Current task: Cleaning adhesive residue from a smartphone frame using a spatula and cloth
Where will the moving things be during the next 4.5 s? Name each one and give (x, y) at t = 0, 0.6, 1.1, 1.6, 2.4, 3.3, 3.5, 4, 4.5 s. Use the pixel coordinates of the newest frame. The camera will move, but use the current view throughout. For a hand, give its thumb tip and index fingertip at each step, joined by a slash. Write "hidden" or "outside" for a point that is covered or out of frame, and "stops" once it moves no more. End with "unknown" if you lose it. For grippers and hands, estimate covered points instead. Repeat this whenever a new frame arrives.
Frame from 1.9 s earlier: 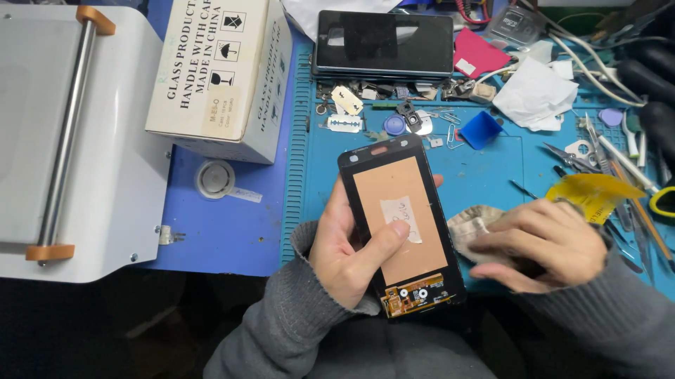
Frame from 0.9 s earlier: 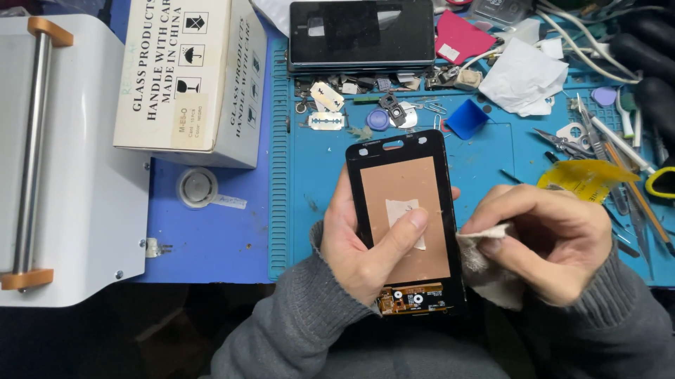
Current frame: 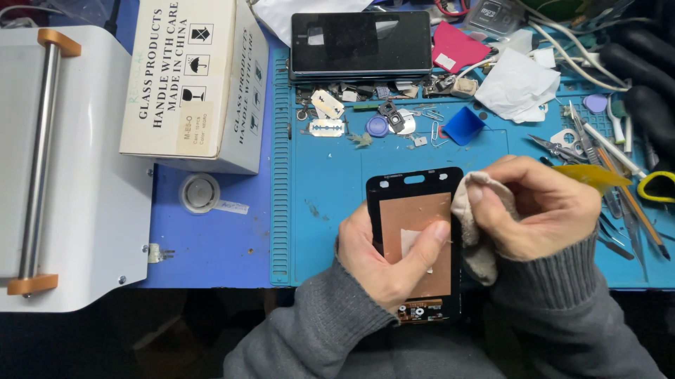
phone screen assembly with copper backing: (416, 245) (411, 245) (408, 237) (402, 234) (399, 235) (399, 233) (381, 226) (383, 228) (387, 243)
stained beige cloth: (478, 223) (469, 216) (464, 225) (460, 227) (460, 225) (451, 207) (436, 225) (506, 273) (570, 232)
left hand: (436, 226)/(433, 207) (433, 226)/(433, 207) (434, 220)/(433, 209) (430, 220)/(428, 208) (429, 218)/(425, 203) (424, 215)/(419, 199) (409, 209)/(405, 198) (381, 195)/(376, 159) (382, 210)/(386, 166)
right hand: (469, 186)/(474, 189) (465, 181)/(468, 186) (464, 187)/(464, 192) (457, 191)/(457, 201) (454, 190)/(454, 197) (450, 174)/(450, 187) (436, 194)/(436, 202) (518, 234)/(517, 232) (574, 235)/(576, 235)

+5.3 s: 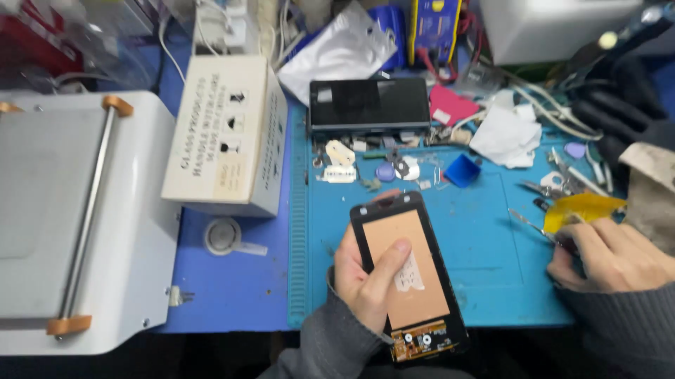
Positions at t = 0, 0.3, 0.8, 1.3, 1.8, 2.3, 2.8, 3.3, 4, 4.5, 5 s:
phone screen assembly with copper backing: (407, 275) (424, 273) (421, 265) (419, 261) (418, 296) (418, 289) stops
thin metal spatula: (564, 242) (630, 238) (598, 284) (558, 287) (554, 289) (506, 315) (478, 302) (475, 301) (478, 302) (478, 300) (484, 299)
left hand: (403, 241)/(399, 200) (418, 257)/(392, 200) (427, 325)/(385, 239) (450, 338)/(429, 224) (413, 368)/(442, 272) (420, 296)/(437, 274) (426, 291)/(441, 264) (428, 290)/(441, 267) (430, 290)/(441, 266) (430, 291)/(441, 265) (431, 282)/(440, 263)
right hand: (569, 242)/(566, 241) (606, 242)/(586, 258) (539, 261)/(522, 256) (538, 261)/(535, 261) (535, 270)/(539, 260) (482, 309)/(485, 288) (478, 330)/(474, 291) (474, 311)/(471, 281) (472, 308)/(475, 284) (474, 304)/(474, 284) (474, 299)/(474, 279)

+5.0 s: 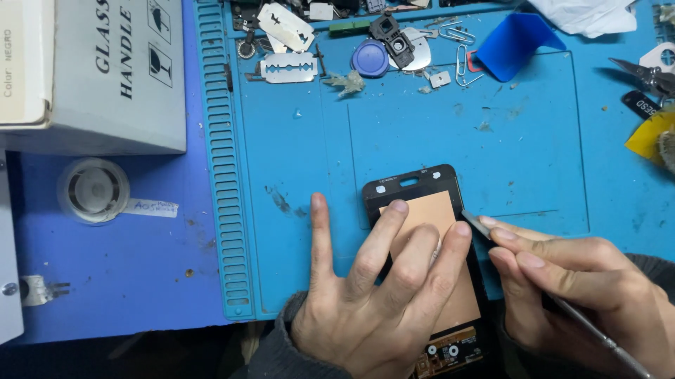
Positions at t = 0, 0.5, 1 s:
thin metal spatula: (564, 305) (561, 301) (563, 281)
left hand: (447, 258)/(462, 225) (458, 271)/(469, 230) (468, 271)/(477, 244)
right hand: (502, 264)/(512, 241) (496, 259)/(514, 257) (505, 242)/(515, 244)

